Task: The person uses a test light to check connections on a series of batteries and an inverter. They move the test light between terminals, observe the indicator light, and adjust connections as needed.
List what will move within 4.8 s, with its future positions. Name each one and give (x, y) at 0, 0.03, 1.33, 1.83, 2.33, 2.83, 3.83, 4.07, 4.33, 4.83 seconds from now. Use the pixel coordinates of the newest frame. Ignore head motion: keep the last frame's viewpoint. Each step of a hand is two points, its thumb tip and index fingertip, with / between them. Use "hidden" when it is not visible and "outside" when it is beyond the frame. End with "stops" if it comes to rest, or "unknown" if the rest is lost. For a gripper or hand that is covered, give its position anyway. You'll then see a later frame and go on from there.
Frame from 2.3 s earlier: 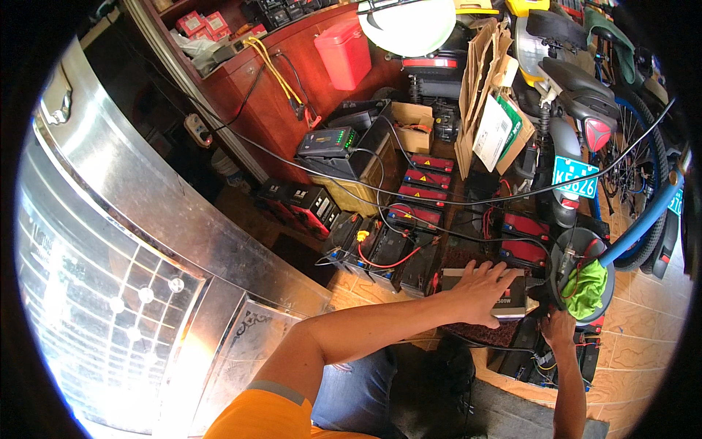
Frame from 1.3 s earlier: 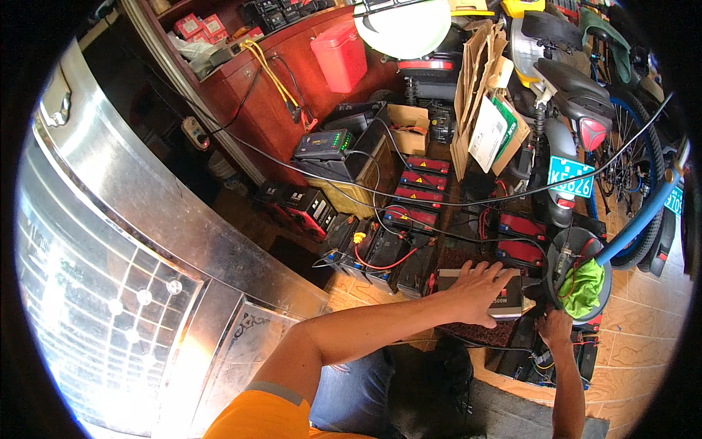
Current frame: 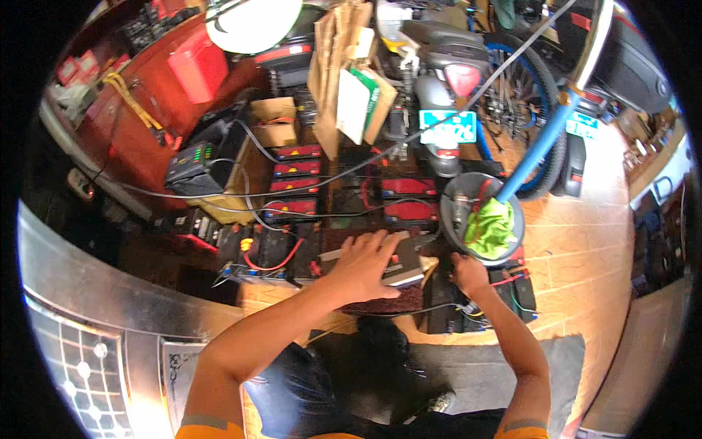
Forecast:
black charging plug on cord: (456, 261) (455, 261) (525, 195) (536, 186) (545, 216) (542, 252) hidden hidden hidden (533, 270)
left hand: (393, 294)/(399, 233) (393, 295)/(396, 233) (392, 309)/(401, 248) (386, 379)/(417, 335) (384, 374)/(414, 331) (391, 371)/(416, 328) (394, 365)/(418, 324) (393, 362)/(417, 321) (392, 359)/(413, 316) (417, 369)/(436, 340)
right hand: (452, 273)/(457, 262) (453, 270)/(456, 261) (518, 188)/(521, 185) (526, 187)/(531, 183) (537, 218)/(541, 211) (535, 254)/(537, 249) (524, 249)/(521, 253) (523, 250)/(523, 254) (520, 251)/(521, 255) (532, 266)/(532, 267)

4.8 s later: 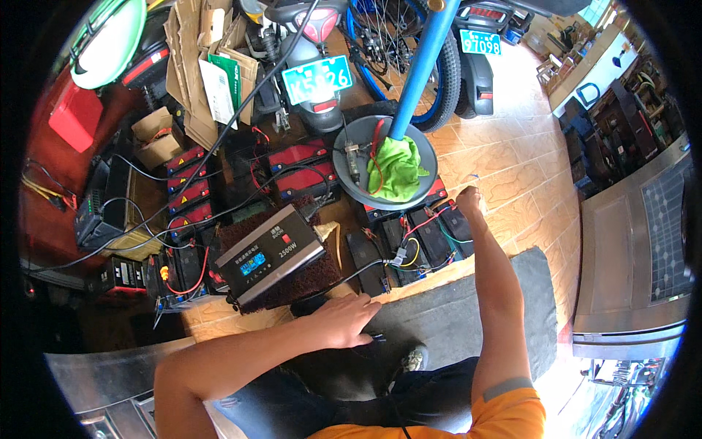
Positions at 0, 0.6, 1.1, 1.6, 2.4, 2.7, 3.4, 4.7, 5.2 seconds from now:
black charging plug on cord: (462, 199) (448, 213) (450, 213) (448, 211) hidden hidden hidden hidden hidden
left hand: (367, 341)/(376, 304) (366, 298)/(374, 267) (372, 301)/(378, 265) (375, 299)/(380, 264) (378, 319)/(393, 284) (374, 318)/(390, 283) (302, 279)/(274, 211) (201, 271)/(187, 258) (219, 256)/(187, 240)
right hand: (460, 194)/(460, 196) (444, 227)/(455, 205) (442, 229)/(454, 211) (440, 229)/(453, 210) (455, 188)/(458, 187) (423, 185)/(424, 183) (373, 179)/(374, 170) (305, 283)/(278, 209) (304, 284)/(276, 210)

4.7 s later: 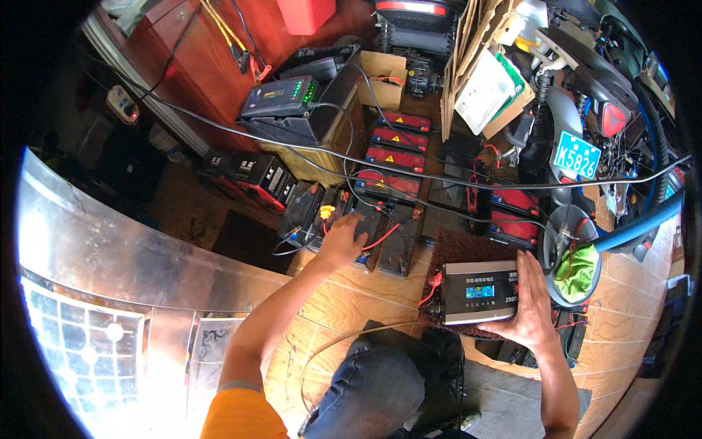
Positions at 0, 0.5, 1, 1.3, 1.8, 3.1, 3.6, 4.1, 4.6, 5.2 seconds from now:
clear test light with red lead and clip: (560, 244) (560, 244) (560, 244) (564, 242) (608, 241) (401, 287) (336, 217) (339, 224) (339, 219) (341, 219)
left hand: (368, 237)/(358, 213) (385, 232)/(361, 195) (375, 227)/(354, 191) (376, 227)/(356, 190) (374, 222)/(364, 202) (352, 296)/(369, 280) (279, 253)/(290, 250) (284, 245)/(284, 233) (289, 246)/(289, 234) (290, 247)/(289, 236)
right hand: (483, 324)/(521, 256) (482, 325)/(520, 256) (480, 325)/(511, 262) (557, 244)/(570, 241) (607, 249)/(612, 246) (388, 310)/(397, 267) (324, 221)/(332, 210) (330, 220)/(334, 214) (330, 216)/(337, 211) (333, 221)/(339, 213)

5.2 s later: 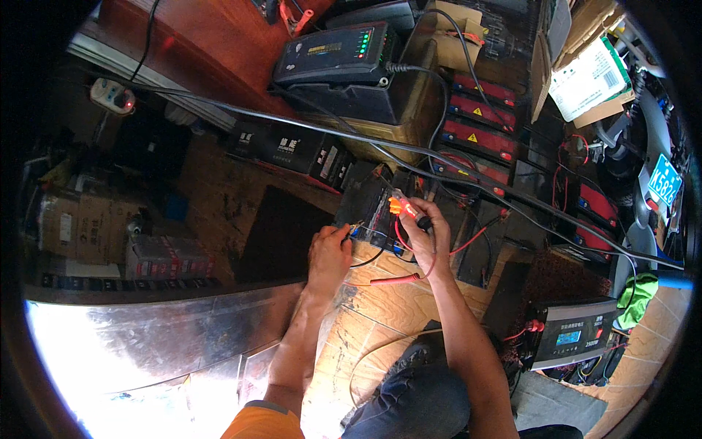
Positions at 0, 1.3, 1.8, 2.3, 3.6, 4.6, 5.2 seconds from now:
clear test light with red lead and clip: (410, 210) (415, 206) (417, 206) (418, 207) (445, 233) (442, 238) (444, 229)
left hand: (347, 241)/(345, 226) (349, 242)/(347, 227) (349, 241)/(347, 227) (349, 242)/(347, 226) (379, 272)/(388, 257) (389, 254)/(387, 243) (390, 255)/(389, 244)
right hand: (403, 215)/(410, 204) (405, 213)/(411, 195) (405, 213)/(413, 194) (406, 213)/(413, 194) (433, 234)/(442, 221) (432, 240)/(441, 228) (436, 233)/(445, 219)

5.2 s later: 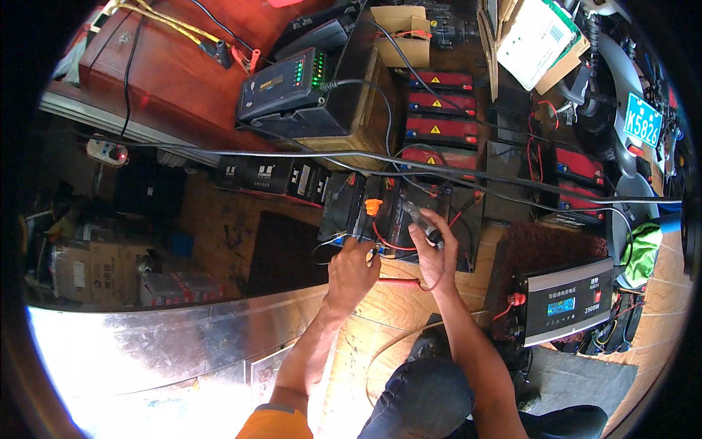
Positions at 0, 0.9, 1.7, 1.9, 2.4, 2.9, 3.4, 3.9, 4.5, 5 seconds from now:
clear test light with red lead and clip: (421, 222) (422, 217) (424, 218) (423, 218) (422, 217) (421, 216) (421, 217) (462, 263) (459, 263) (452, 243)
left hand: (375, 256)/(372, 245) (377, 256)/(374, 246) (377, 255)/(373, 244) (378, 255)/(374, 244) (377, 256)/(373, 245) (377, 256)/(373, 246) (377, 256)/(373, 245) (401, 274)/(402, 257) (410, 267)/(411, 252) (410, 268)/(413, 252)
right hand: (412, 227)/(420, 213) (410, 222)/(419, 207) (411, 222)/(421, 207) (412, 222)/(420, 207) (412, 221)/(421, 207) (410, 220)/(420, 206) (410, 221)/(420, 205) (449, 264)/(462, 252) (448, 265)/(461, 252) (440, 243)/(451, 233)

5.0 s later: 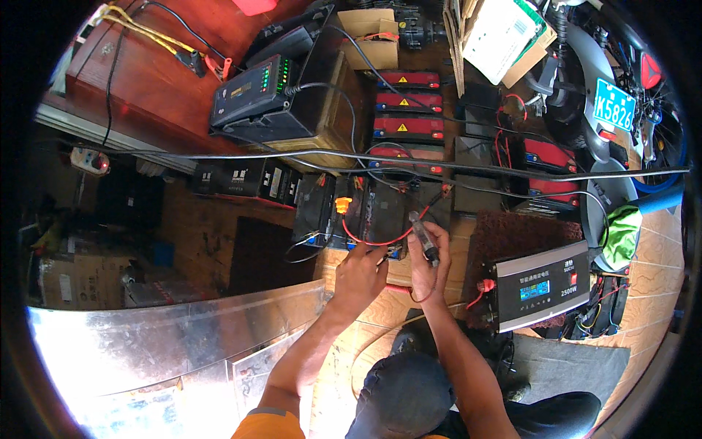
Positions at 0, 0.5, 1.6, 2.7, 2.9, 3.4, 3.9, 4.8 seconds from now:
clear test light with red lead and clip: (423, 237) (423, 240) (423, 239) (453, 264) (457, 251) stops
left hand: (383, 263)/(385, 248) (384, 263)/(385, 247) (384, 262)/(384, 246) (429, 269)/(433, 250) stops
right hand: (411, 237)/(421, 227) (410, 240)/(421, 229) (413, 240)/(424, 229) (440, 271)/(457, 249) (445, 256)/(458, 238) (446, 250)/(460, 234) stops

